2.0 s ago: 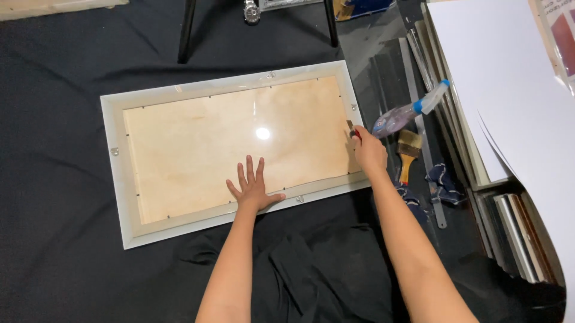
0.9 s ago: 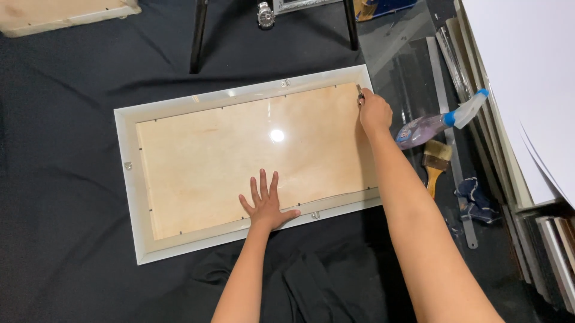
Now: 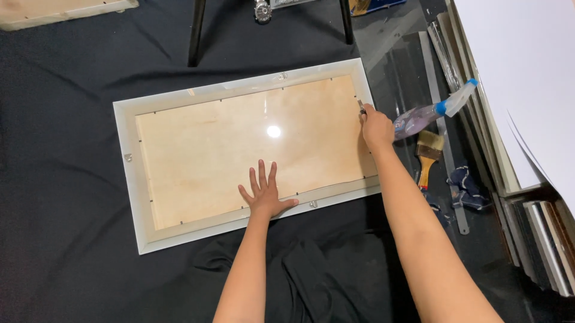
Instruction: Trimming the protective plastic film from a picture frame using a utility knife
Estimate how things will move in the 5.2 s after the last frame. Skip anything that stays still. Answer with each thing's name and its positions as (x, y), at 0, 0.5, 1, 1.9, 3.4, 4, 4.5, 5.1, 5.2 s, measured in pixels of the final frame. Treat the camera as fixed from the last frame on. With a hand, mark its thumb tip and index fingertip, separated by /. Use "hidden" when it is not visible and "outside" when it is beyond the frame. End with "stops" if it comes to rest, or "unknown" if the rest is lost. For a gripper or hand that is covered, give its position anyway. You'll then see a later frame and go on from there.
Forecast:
red utility knife: (364, 111) (372, 136) (379, 158) (380, 170) (380, 164) (383, 174) (384, 179) stops
right hand: (365, 114)/(366, 107) (373, 138)/(373, 130) (381, 161)/(380, 152) (382, 173)/(382, 163) (381, 168)/(382, 158) (385, 178)/(384, 168) (387, 184)/(386, 173) (387, 188)/(386, 178) (387, 187)/(385, 178)

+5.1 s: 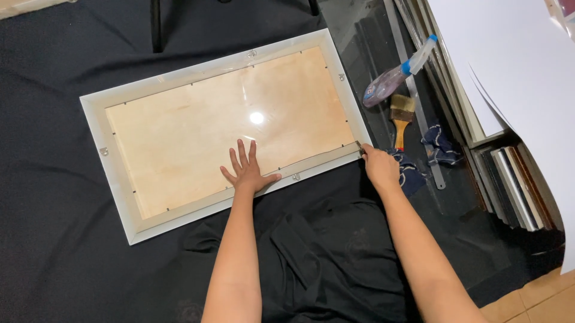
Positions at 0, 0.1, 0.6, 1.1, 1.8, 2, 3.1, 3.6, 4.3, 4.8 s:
red utility knife: (363, 152) (363, 152) (355, 125) (323, 60) (325, 65) (329, 73) (342, 106) (348, 120) (354, 136) (358, 150)
right hand: (365, 156)/(363, 148) (365, 156)/(363, 148) (355, 130)/(356, 121) (322, 63)/(324, 54) (327, 68)/(328, 61) (329, 76)/(331, 69) (344, 109)/(343, 101) (349, 123)/(349, 115) (355, 140)/(355, 131) (360, 153)/(359, 145)

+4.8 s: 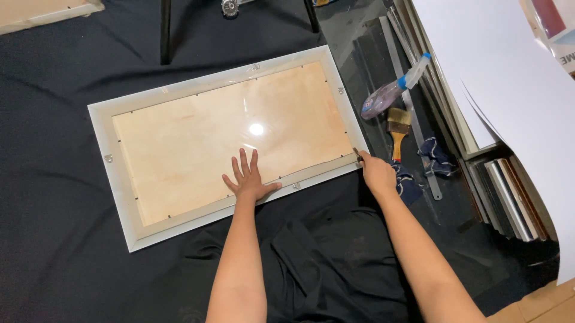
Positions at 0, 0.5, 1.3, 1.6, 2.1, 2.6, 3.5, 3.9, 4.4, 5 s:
red utility knife: (361, 159) (361, 161) (343, 150) (238, 195) (177, 205) (178, 203) (177, 204) (181, 202) (195, 196) (176, 205)
left hand: (279, 184)/(254, 151) (277, 183)/(252, 150) (226, 200)/(219, 187) (134, 223)/(125, 220) (145, 218)/(133, 222) stops
right hand: (363, 162)/(362, 154) (364, 163)/(364, 156) (340, 156)/(342, 147) (237, 199)/(233, 191) (163, 215)/(157, 207) (162, 215)/(156, 206) (159, 216)/(155, 209) (164, 214)/(161, 205) (180, 206)/(176, 200) (160, 217)/(154, 208)

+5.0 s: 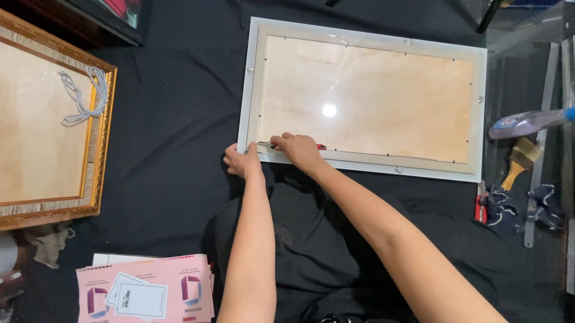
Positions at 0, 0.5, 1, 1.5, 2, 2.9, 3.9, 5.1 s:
red utility knife: (293, 144) (297, 145) (312, 147) (312, 148) (313, 145) (317, 147) (311, 149) (345, 153)
left hand: (254, 143)/(238, 146) (253, 144)/(239, 146) (252, 144)/(238, 147) (251, 143)/(237, 146) (251, 142)/(236, 145) (263, 143)/(236, 147) stops
right hand: (276, 148)/(272, 139) (281, 149)/(276, 140) (296, 151)/(292, 142) (296, 151)/(292, 141) (298, 148)/(294, 141) (301, 150)/(297, 143) (296, 151)/(290, 143) (328, 157)/(324, 150)

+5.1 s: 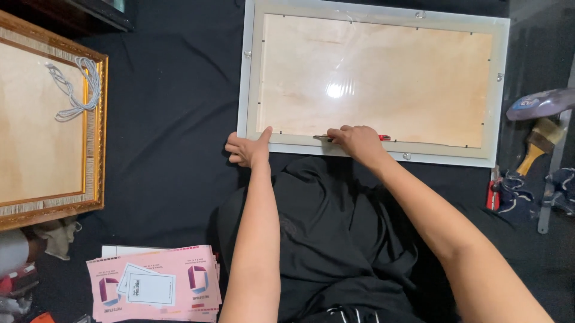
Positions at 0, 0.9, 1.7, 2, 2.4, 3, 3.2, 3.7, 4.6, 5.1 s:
red utility knife: (352, 137) (375, 140) (317, 136) (319, 135) (345, 138) (370, 145) (381, 145) (372, 140) (410, 143) (384, 145)
left hand: (269, 130)/(237, 134) (272, 129)/(235, 133) (272, 129)/(234, 133) (273, 129)/(235, 133) (274, 129)/(236, 133) (281, 130)/(235, 127) (312, 135)/(286, 111) (330, 128)/(303, 106) stops
right hand: (334, 141)/(330, 133) (355, 145)/(352, 137) (302, 140)/(298, 132) (302, 139)/(298, 131) (326, 142)/(323, 133) (351, 147)/(349, 138) (363, 143)/(360, 135) (356, 139)/(352, 133) (391, 144)/(389, 139) (368, 146)/(363, 139)

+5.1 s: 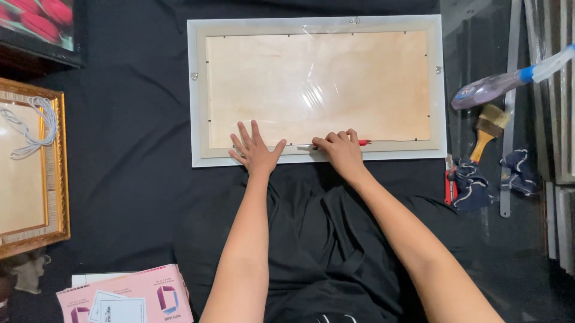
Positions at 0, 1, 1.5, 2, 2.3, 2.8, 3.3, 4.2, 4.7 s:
red utility knife: (334, 145) (364, 146) (369, 147) (381, 144) (389, 142) (372, 143) (327, 144) (399, 149) (389, 149)
left hand: (283, 139)/(252, 121) (285, 144)/(252, 121) (286, 144)/(252, 122) (286, 144)/(251, 123) (285, 143)/(251, 123) (285, 143)/(251, 122) (283, 140)/(250, 121) (324, 158)/(318, 134) (342, 152)/(336, 131)
right hand: (319, 148)/(314, 142) (347, 147)/(341, 143) (354, 149)/(346, 145) (363, 147)/(358, 143) (370, 146)/(365, 142) (355, 146)/(350, 139) (313, 149)/(307, 144) (379, 151)/(373, 146) (374, 151)/(366, 147)

